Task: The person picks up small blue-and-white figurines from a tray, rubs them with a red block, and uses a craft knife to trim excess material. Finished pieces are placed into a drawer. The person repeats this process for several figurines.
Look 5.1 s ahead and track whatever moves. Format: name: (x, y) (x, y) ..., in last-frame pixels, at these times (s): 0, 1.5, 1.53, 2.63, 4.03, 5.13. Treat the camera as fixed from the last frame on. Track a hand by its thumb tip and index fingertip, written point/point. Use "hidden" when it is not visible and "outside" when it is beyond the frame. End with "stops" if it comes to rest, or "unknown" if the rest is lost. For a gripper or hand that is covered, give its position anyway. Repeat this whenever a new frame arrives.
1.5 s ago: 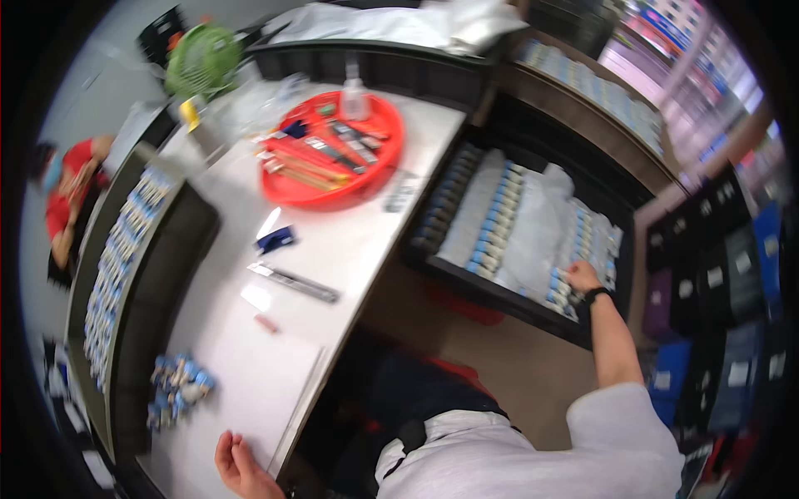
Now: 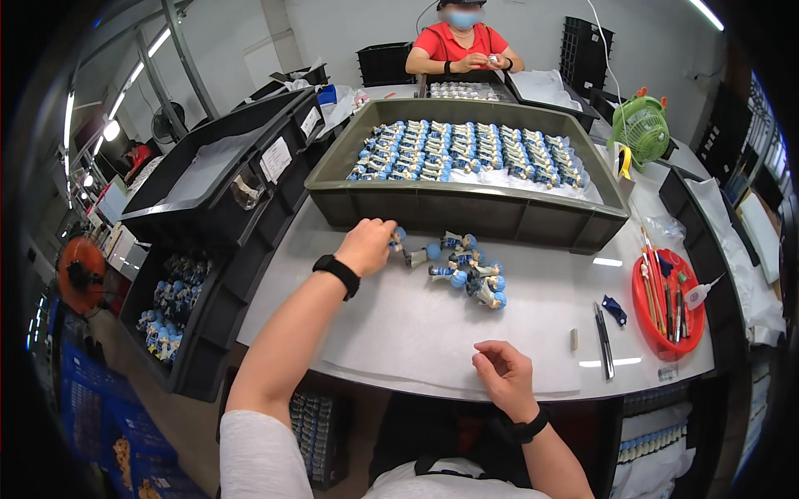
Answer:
blue-haired figurine: (396, 237) (473, 338) (473, 338) (471, 349) (481, 355) (482, 357)
small red block: (574, 339) (574, 339) (574, 339) (574, 339) (493, 366) (528, 336)
left hand: (383, 248)/(394, 225) (460, 342)/(464, 315) (460, 342)/(464, 315) (465, 349)/(468, 321) (486, 377)/(493, 339) (490, 377)/(487, 336)
right hand: (475, 359)/(476, 349) (481, 360)/(498, 331) (481, 361)/(498, 332) (523, 359)/(535, 334) (493, 365)/(501, 361) (531, 337)/(555, 325)

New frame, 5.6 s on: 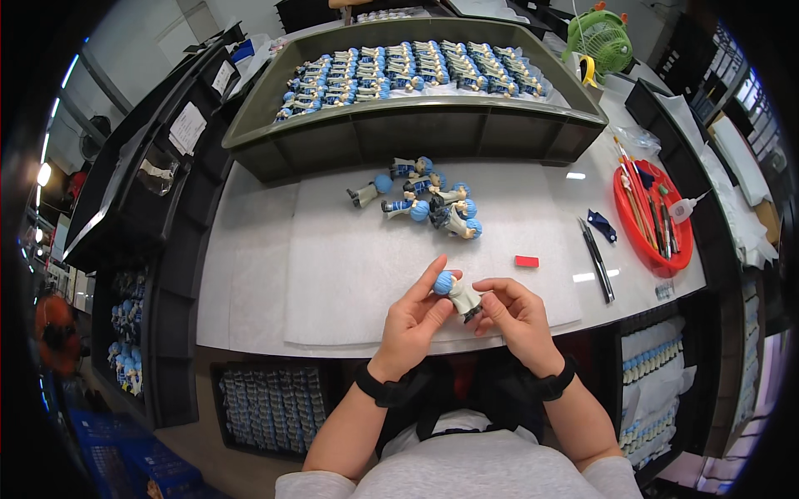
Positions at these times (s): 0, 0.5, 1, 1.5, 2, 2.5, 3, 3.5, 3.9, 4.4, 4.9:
blue-haired figurine: (457, 294) (461, 295) (460, 304) (555, 295) (643, 438) (628, 430) hidden hidden hidden hidden hidden
blue-haired figurine: (371, 190) (371, 190) (371, 190) (371, 190) (371, 190) (371, 190) (371, 190) (371, 190) (373, 186) (442, 284) (441, 289)
left hand: (453, 304)/(444, 259) (446, 285)/(452, 266) (444, 304)/(448, 277) (414, 296)/(413, 267) (414, 293)/(415, 273) (415, 297)/(417, 277) (454, 314)/(462, 296) (420, 269)/(428, 246) (374, 197)/(377, 176) (433, 279)/(439, 246) (431, 286)/(433, 257)
right hand: (485, 299)/(474, 287) (491, 305)/(474, 294) (488, 306)/(472, 303) (568, 316)/(564, 295) (642, 433)/(645, 433) (628, 431)/(631, 430) (684, 358)/(685, 350) (470, 292)/(465, 285) (453, 305)/(451, 292) (465, 313)/(457, 279) (444, 324)/(461, 273)

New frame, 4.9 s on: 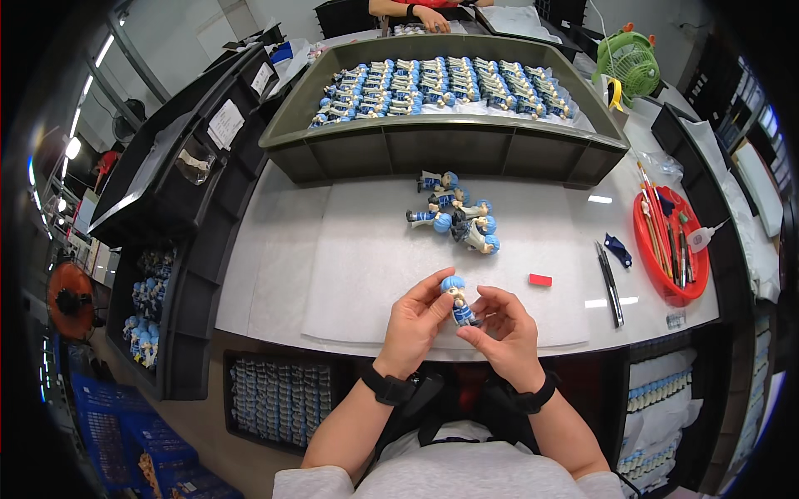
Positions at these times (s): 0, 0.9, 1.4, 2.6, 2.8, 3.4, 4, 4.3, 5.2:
blue-haired figurine: (458, 301) (461, 301) (460, 301) (461, 303) (461, 302) (460, 302) (464, 304) (460, 307) (663, 457)
left hand: (449, 297)/(453, 269) (446, 301)/(448, 274) (446, 295)/(451, 275) (446, 295)/(453, 276) (446, 295)/(453, 277) (447, 297)/(450, 276) (454, 309)/(453, 282) (451, 319)/(453, 291) (398, 280)/(404, 263)
right hand: (457, 334)/(478, 287) (472, 326)/(486, 285) (464, 335)/(487, 286) (459, 341)/(483, 288) (459, 341)/(483, 289) (459, 344)/(478, 290) (465, 332)/(479, 291) (464, 324)/(471, 296) (656, 460)/(667, 455)

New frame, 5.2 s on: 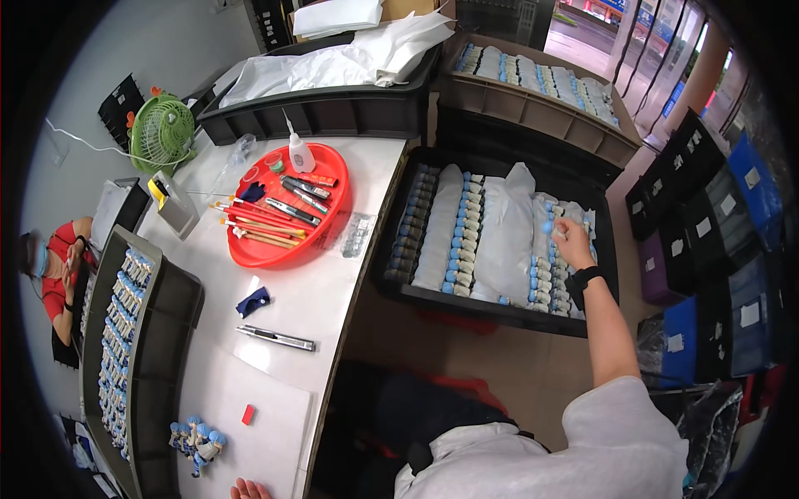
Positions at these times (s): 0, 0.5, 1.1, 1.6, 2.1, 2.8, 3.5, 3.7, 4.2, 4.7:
blue-haired figurine: (556, 228) (539, 249) hidden hidden hidden hidden hidden hidden hidden hidden
bunch of blue-haired figurines: hidden hidden hidden hidden (129, 425) (147, 416) (152, 412) (143, 413) (207, 491) (222, 478)
left hand: outside/(234, 487) outside/(236, 490) (264, 487)/(254, 479) outside (127, 444)/(115, 427) (160, 439)/(142, 400) (162, 435)/(143, 400) (151, 432)/(130, 399) outside/(187, 483) (140, 445)/(135, 434)
right hand: (555, 239)/(556, 223) (544, 252)/(538, 245) (359, 312)/(348, 305) (277, 449)/(263, 439) (282, 449)/(271, 444) (282, 451)/(271, 448) (283, 449)/(274, 448) (282, 449)/(272, 448) (283, 450)/(273, 449) (284, 443)/(277, 442)

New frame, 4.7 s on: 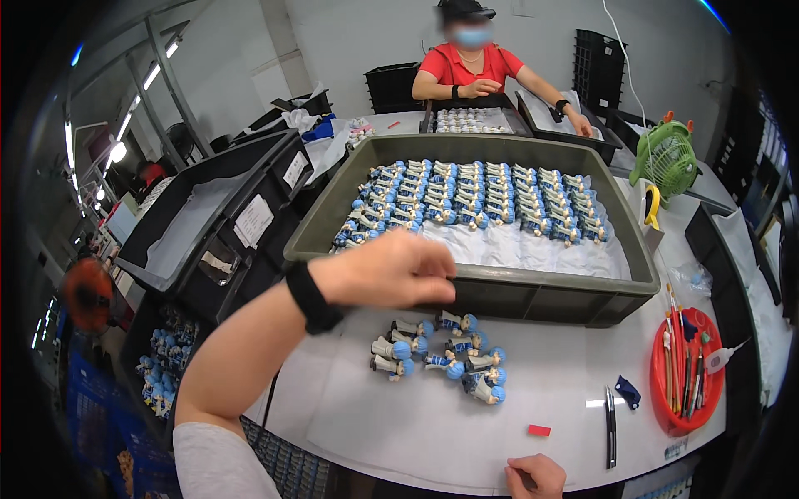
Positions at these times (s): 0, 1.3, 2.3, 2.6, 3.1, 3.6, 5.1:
bunch of blue-haired figurines: hidden (389, 242) (395, 244) (395, 243) (430, 304) (446, 348) (436, 351)
left hand: (447, 298)/(448, 278) (371, 248)/(379, 232) (379, 270)/(399, 253) (377, 268)/(399, 249) (408, 328)/(447, 289) (425, 367)/(459, 327) (431, 436)/(444, 415)

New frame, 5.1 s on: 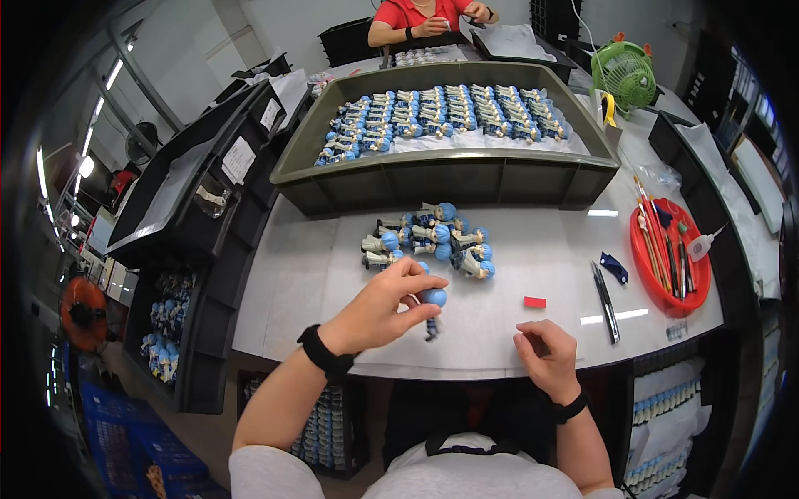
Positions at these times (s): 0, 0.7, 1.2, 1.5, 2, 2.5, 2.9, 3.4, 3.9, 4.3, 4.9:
small red block: (534, 302) (534, 302) (534, 302) (534, 302) (534, 302) (543, 318) (550, 330) (541, 320) (516, 324) (510, 323) (506, 324)
blue-haired figurine: (432, 309) (477, 318) (475, 321) (479, 320) (479, 318) (478, 322) (497, 339) stops
left hand: (435, 313)/(443, 289) (460, 310)/(466, 288) (460, 316)/(470, 295) (459, 319)/(463, 293) (465, 321)/(467, 294) (470, 330)/(469, 302) (505, 358)/(488, 330) (496, 358)/(493, 331) (501, 358)/(494, 333) stops
right hand: (519, 337)/(523, 329) (502, 328)/(490, 308) (484, 348)/(496, 311) (479, 348)/(497, 313) (483, 344)/(497, 314) (520, 335)/(518, 302) (548, 338)/(552, 326) (547, 320)/(543, 307) (516, 329)/(518, 312) (514, 327)/(515, 311) (511, 324)/(522, 318)

